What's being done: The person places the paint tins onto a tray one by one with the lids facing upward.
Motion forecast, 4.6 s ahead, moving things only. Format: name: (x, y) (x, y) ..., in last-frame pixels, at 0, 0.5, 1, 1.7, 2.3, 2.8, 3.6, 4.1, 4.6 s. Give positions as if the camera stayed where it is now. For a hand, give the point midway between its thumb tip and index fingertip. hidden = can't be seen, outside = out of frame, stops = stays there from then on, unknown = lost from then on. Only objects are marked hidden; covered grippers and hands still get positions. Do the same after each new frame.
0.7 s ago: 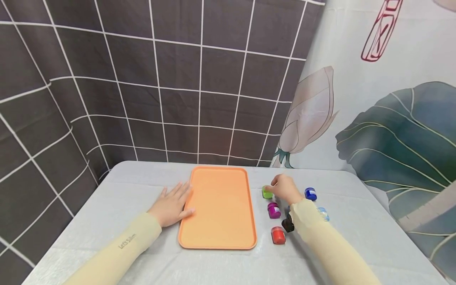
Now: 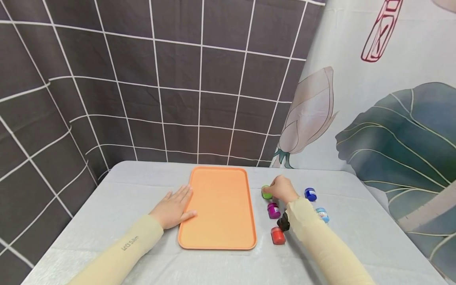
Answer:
lime green paint tin: (266, 192) (267, 193) (264, 185) (252, 176) (237, 173) (222, 175) (206, 178) stops
right hand: (270, 195) (271, 193) (268, 185) (256, 176) (240, 173) (224, 176) (208, 177) stops

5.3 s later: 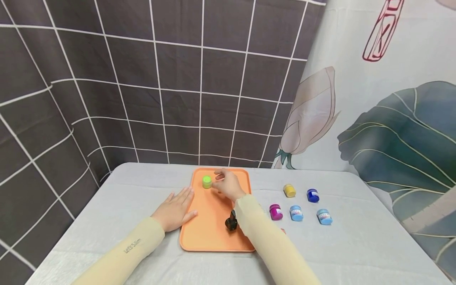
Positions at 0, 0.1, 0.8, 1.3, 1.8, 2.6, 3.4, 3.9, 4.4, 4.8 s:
yellow paint tin: (290, 191) (290, 191) (290, 191) (290, 191) (290, 191) (290, 191) (289, 192) (289, 191) (282, 184) (273, 177)
right hand: (215, 180) (216, 179) (230, 176) (259, 172) (281, 175) (292, 183) (293, 191) (292, 191) (286, 181) (278, 175)

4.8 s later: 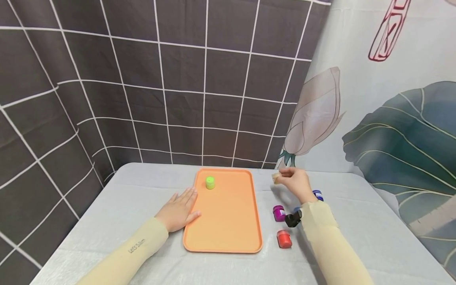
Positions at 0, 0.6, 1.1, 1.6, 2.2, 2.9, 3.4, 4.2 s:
yellow paint tin: (276, 178) (260, 173) (245, 173) (235, 174) (225, 179) stops
right hand: (281, 176) (265, 170) (249, 170) (240, 172) (228, 177) (227, 183) (231, 180) (251, 189)

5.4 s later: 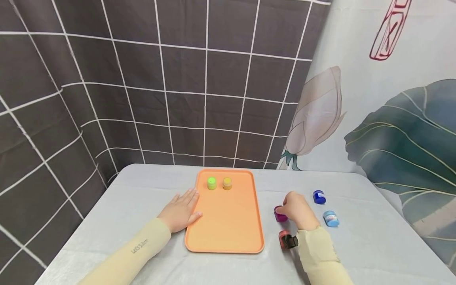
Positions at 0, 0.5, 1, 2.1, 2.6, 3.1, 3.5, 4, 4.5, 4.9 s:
purple paint tin: (280, 214) (279, 213) (275, 200) (266, 192) (262, 188) (254, 184) (250, 180) (246, 181) (242, 184) (243, 184)
right hand: (285, 213) (283, 215) (279, 200) (270, 191) (266, 187) (258, 183) (253, 179) (249, 181) (245, 184) (246, 185)

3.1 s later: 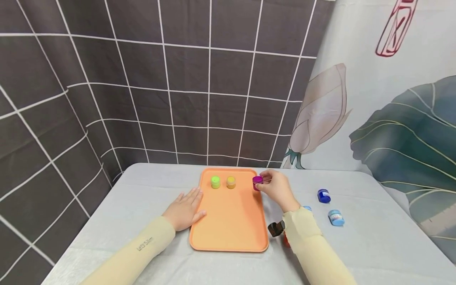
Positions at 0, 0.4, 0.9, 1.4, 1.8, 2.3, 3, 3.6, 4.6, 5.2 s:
purple paint tin: (258, 183) (254, 179) (249, 180) (246, 183) stops
right hand: (262, 182) (257, 178) (253, 180) (248, 183) (249, 184) (250, 183) (258, 177) (281, 171) (321, 183) (331, 191)

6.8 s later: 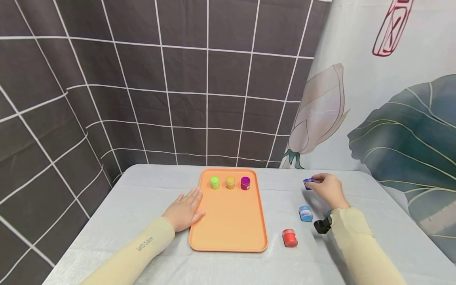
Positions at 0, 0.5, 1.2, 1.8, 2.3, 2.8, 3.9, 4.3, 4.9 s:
dark blue paint tin: (309, 184) (294, 181) (271, 183) (250, 182) (234, 185) (226, 189) (212, 198) stops
right hand: (315, 183) (300, 180) (276, 183) (254, 182) (238, 184) (228, 189) (215, 199) (215, 200) (221, 195)

